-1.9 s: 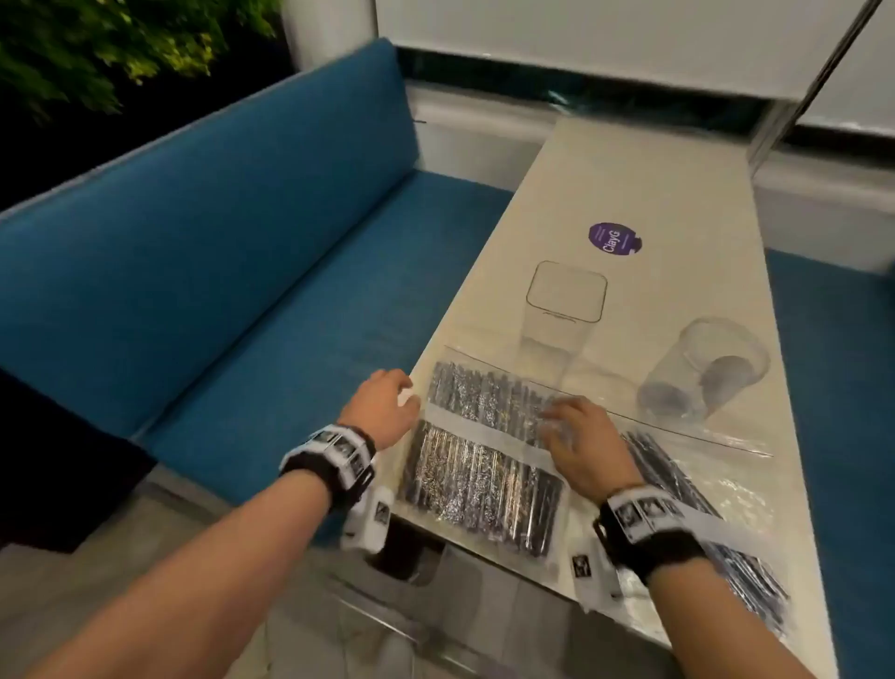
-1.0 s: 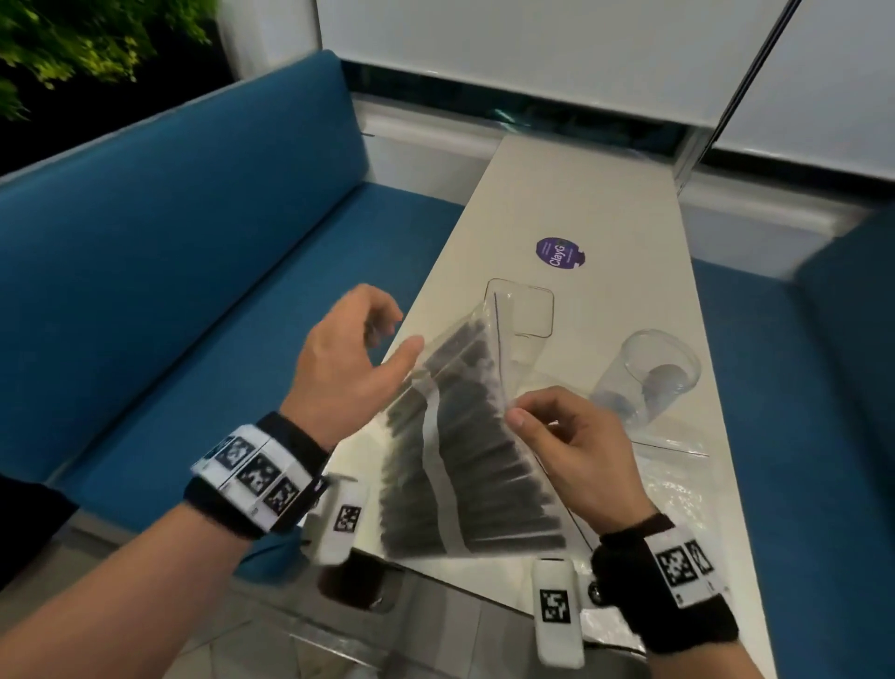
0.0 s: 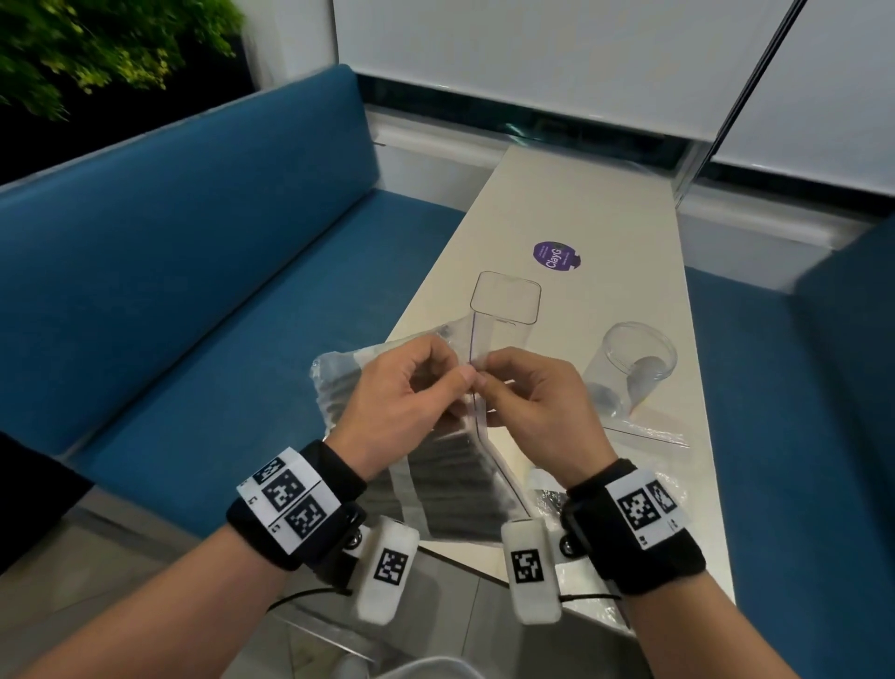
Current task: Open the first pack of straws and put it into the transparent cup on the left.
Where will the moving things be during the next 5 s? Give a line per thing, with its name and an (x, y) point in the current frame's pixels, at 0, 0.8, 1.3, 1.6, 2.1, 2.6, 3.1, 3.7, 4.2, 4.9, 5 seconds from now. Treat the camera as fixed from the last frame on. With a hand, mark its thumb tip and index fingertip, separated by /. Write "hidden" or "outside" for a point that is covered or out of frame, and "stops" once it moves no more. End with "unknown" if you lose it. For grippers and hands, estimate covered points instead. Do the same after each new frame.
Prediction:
clear plastic zip bag: (427, 441) (435, 450) (459, 441) (444, 425) (481, 392) (467, 398) (454, 422) (443, 440) (444, 431) (461, 446) (461, 447)
large bundle of wrapped dark straws: (434, 469) (441, 471) (458, 456) (450, 454) (481, 399) (462, 404) (455, 433) (447, 443) (447, 431) (468, 432) (471, 426)
left hand: (470, 368)/(452, 383) (450, 349)/(451, 371) (458, 329)/(425, 355) (466, 380)/(452, 358) (483, 376)/(437, 356) (429, 386)/(416, 354) (388, 390)/(374, 331) (397, 364)/(412, 367) (412, 341)/(413, 366) (412, 379)/(410, 358) (413, 390)/(433, 380)
right hand: (475, 373)/(461, 372) (490, 365)/(480, 369) (510, 358)/(504, 368) (469, 388)/(490, 387) (509, 361)/(509, 364) (550, 368)/(551, 345) (531, 400)/(534, 334) (536, 404)/(526, 378) (519, 353)/(508, 359) (524, 366)/(516, 377) (529, 362)/(519, 372)

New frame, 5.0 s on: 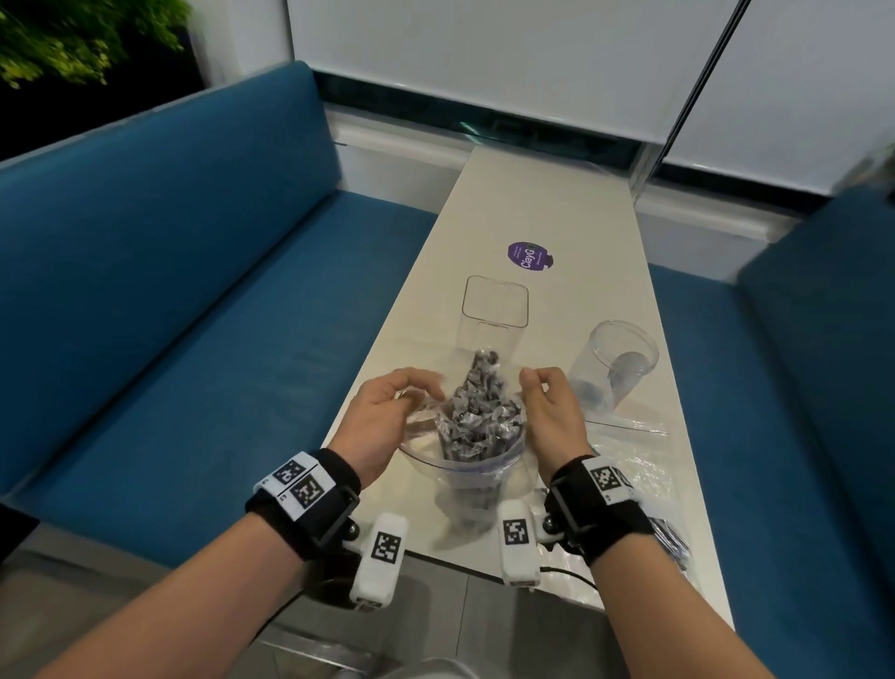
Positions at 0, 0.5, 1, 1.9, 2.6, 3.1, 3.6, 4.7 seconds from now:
clear plastic zip bag: (470, 455) (469, 467) (473, 467) (503, 432) (628, 320) (624, 346) (624, 274) (543, 168)
large bundle of wrapped dark straws: (478, 434) (462, 425) (465, 425) (469, 366) (603, 278) (564, 255) (556, 260) (526, 221)
left hand: (418, 401)/(440, 391) (468, 468)/(450, 388) (454, 501)/(445, 397) (506, 409)/(492, 373) (587, 332)/(518, 201) (565, 298)/(646, 297) (566, 301)/(587, 242) (535, 259)/(523, 226)
right hand: (530, 366)/(520, 376) (500, 425)/(495, 384) (478, 465)/(482, 409) (450, 492)/(515, 401) (564, 362)/(648, 312) (566, 383)/(618, 314) (590, 306)/(595, 261) (523, 232)/(566, 199)

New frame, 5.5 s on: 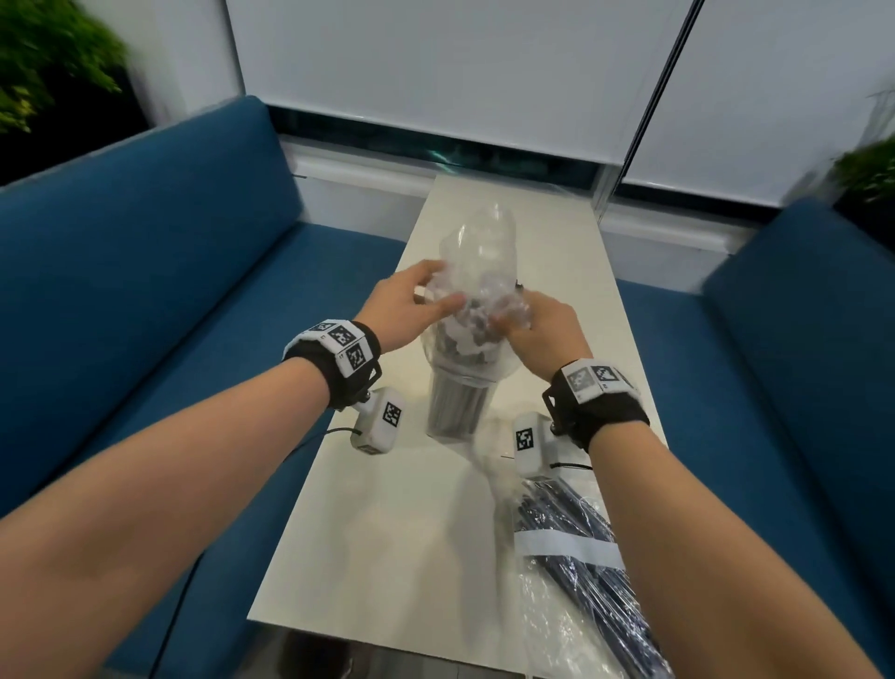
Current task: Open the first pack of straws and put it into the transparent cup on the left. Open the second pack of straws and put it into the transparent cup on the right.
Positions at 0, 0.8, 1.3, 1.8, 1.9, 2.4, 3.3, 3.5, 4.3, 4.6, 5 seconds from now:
clear plastic zip bag: (475, 294) (500, 357) (420, 560) (508, 596) stops
clear plastic zip bag: (573, 560) (573, 560) (573, 560) (573, 560) (573, 560) (638, 608) (704, 577) (694, 602) (659, 576) (699, 551) (714, 555)
smaller bundle of thin dark straws: (585, 567) (585, 567) (585, 567) (585, 567) (585, 567) (637, 624) (675, 590) (652, 606) (630, 599) (673, 573) (668, 565)
left hand: (465, 298)/(450, 272) (348, 234)/(417, 295) (366, 501)/(375, 470) (370, 491)/(385, 450) (452, 521)/(473, 500) (572, 538)/(545, 497) (710, 479)/(671, 469) (720, 487)/(678, 497) (655, 479)/(663, 496) (701, 446)/(667, 469) (679, 493)/(682, 469)
right hand: (493, 314)/(497, 312) (512, 368)/(523, 355) (463, 597)/(452, 542) (656, 540)/(648, 525) (666, 537)/(672, 519) (676, 589)/(673, 531) (736, 496)/(741, 503) (694, 511)/(699, 518) (697, 477)/(707, 506) (755, 456)/(748, 483) (736, 512)/(741, 533)

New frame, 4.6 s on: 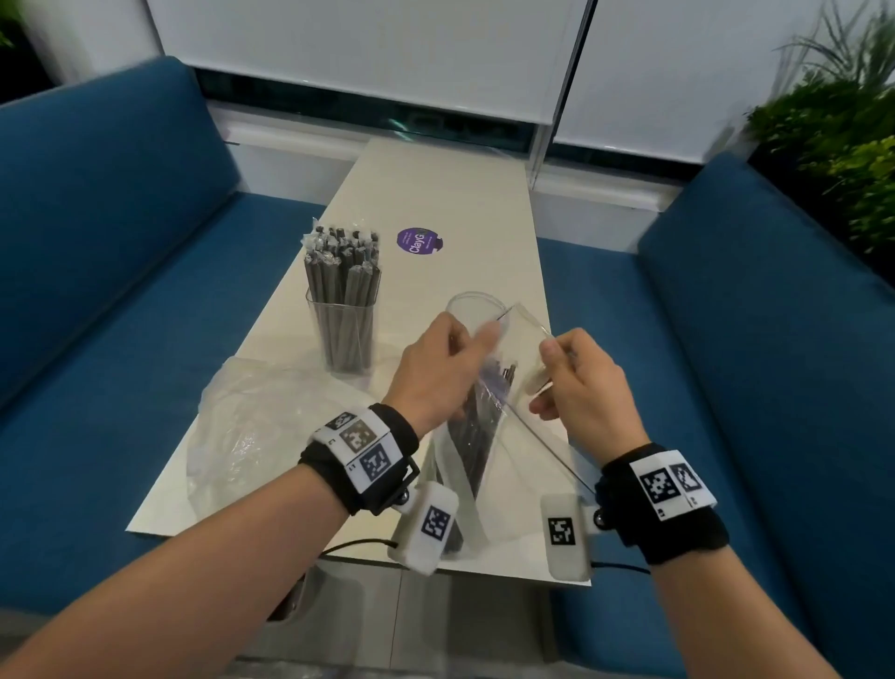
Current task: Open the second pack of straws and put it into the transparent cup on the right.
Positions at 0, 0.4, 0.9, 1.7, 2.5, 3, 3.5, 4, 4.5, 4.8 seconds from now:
clear plastic zip bag: (492, 420) (507, 423) (519, 439) (506, 460) (495, 448) (490, 448) (510, 445) (496, 450) (505, 450) (542, 402)
smaller bundle of thin dark straws: (473, 441) (471, 437) (502, 447) (487, 464) (493, 456) (484, 447) (506, 430) (486, 432) (475, 413) (524, 363)
left hand: (494, 330)/(473, 355) (481, 375)/(486, 355) (458, 353)/(468, 351) (458, 348)/(474, 372) (443, 377)/(463, 361) (510, 479)/(485, 374) (512, 490)/(502, 368) (498, 472)/(499, 398) (496, 414)/(490, 398) (562, 375)/(511, 352)
right hand: (549, 340)/(544, 364) (533, 390)/(533, 405) (583, 377)/(565, 360) (569, 379)/(565, 386) (553, 365)/(550, 373) (527, 383)/(533, 372) (548, 373)/(542, 396) (523, 388)/(524, 377) (477, 489)/(525, 392) (511, 446)/(543, 392)

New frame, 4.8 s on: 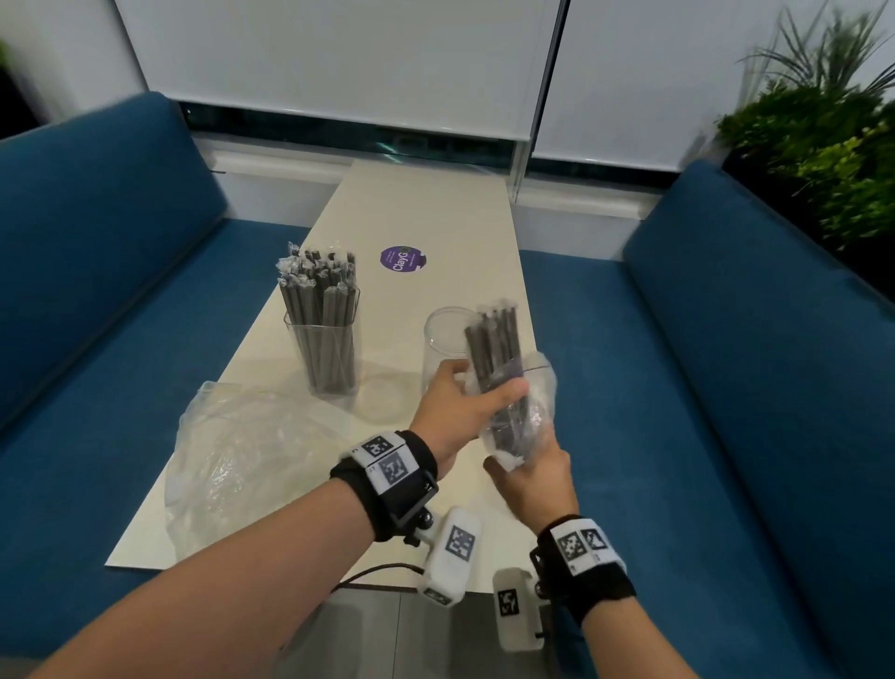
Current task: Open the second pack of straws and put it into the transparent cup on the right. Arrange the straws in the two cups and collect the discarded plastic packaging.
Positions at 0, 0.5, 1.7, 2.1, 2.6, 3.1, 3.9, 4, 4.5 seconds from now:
clear plastic zip bag: (517, 413) (546, 308) (479, 280) (473, 302) (489, 246) (528, 180) (441, 490) (433, 493) (433, 493)
smaller bundle of thin dark straws: (501, 375) (454, 280) (467, 306) (453, 337) (453, 337) (453, 337) (453, 337) (453, 337) (452, 327)
left hand: (530, 386)/(486, 365) (521, 326)/(535, 257) (496, 296)/(451, 236) (454, 261)/(460, 248) (447, 226)/(438, 198) (406, 165)/(407, 168) (390, 429)/(395, 395) (395, 427)/(393, 381) (464, 332)/(430, 267)
right hand: (490, 459)/(520, 403) (552, 311)/(553, 266) (471, 269)/(487, 256) (476, 264)/(479, 257) (510, 211)/(517, 199) (570, 142)/(596, 146) (429, 514)/(432, 485) (434, 504)/(438, 478) (459, 330)/(491, 278)

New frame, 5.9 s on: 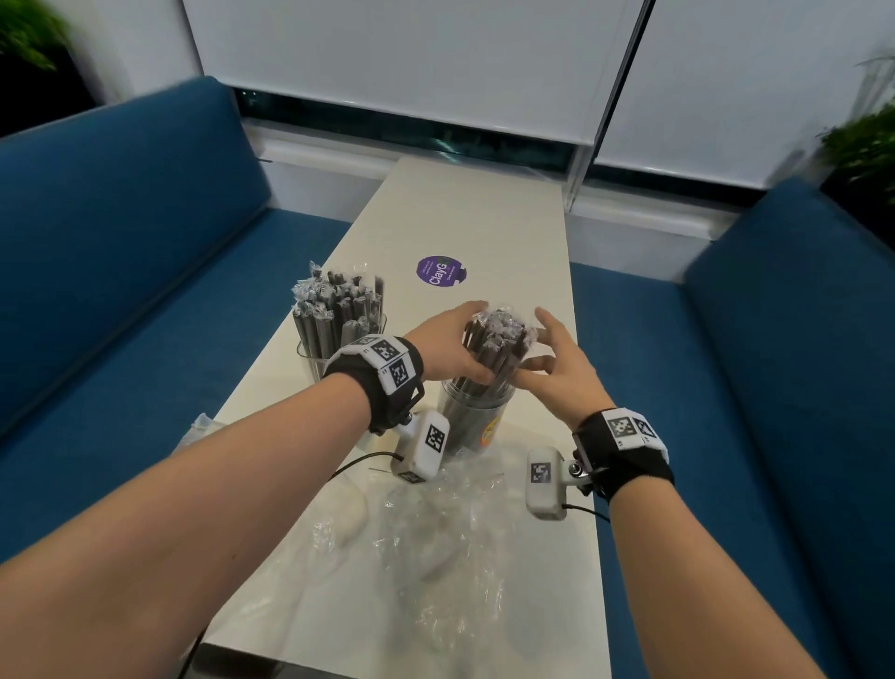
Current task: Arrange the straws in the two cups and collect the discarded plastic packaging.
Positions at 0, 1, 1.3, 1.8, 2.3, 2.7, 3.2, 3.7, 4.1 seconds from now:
large bundle of wrapped dark straws: (337, 322) (337, 322) (337, 322) (337, 322) (338, 339) (334, 344) (333, 345) (339, 346) (342, 345)
left hand: (492, 382)/(486, 312) (474, 376)/(470, 345) (468, 402)/(459, 347) (275, 337)/(256, 279) (328, 331)/(342, 286) (322, 351)/(341, 303) (317, 334)/(326, 287) (317, 341)/(327, 305) (326, 324)/(328, 297)
right hand: (507, 370)/(532, 310) (510, 378)/(532, 323) (520, 394)/(551, 329) (335, 383)/(379, 301) (348, 325)/(363, 291) (363, 325)/(377, 306) (357, 338)/(366, 304) (342, 347)/(379, 280) (359, 330)/(399, 279)

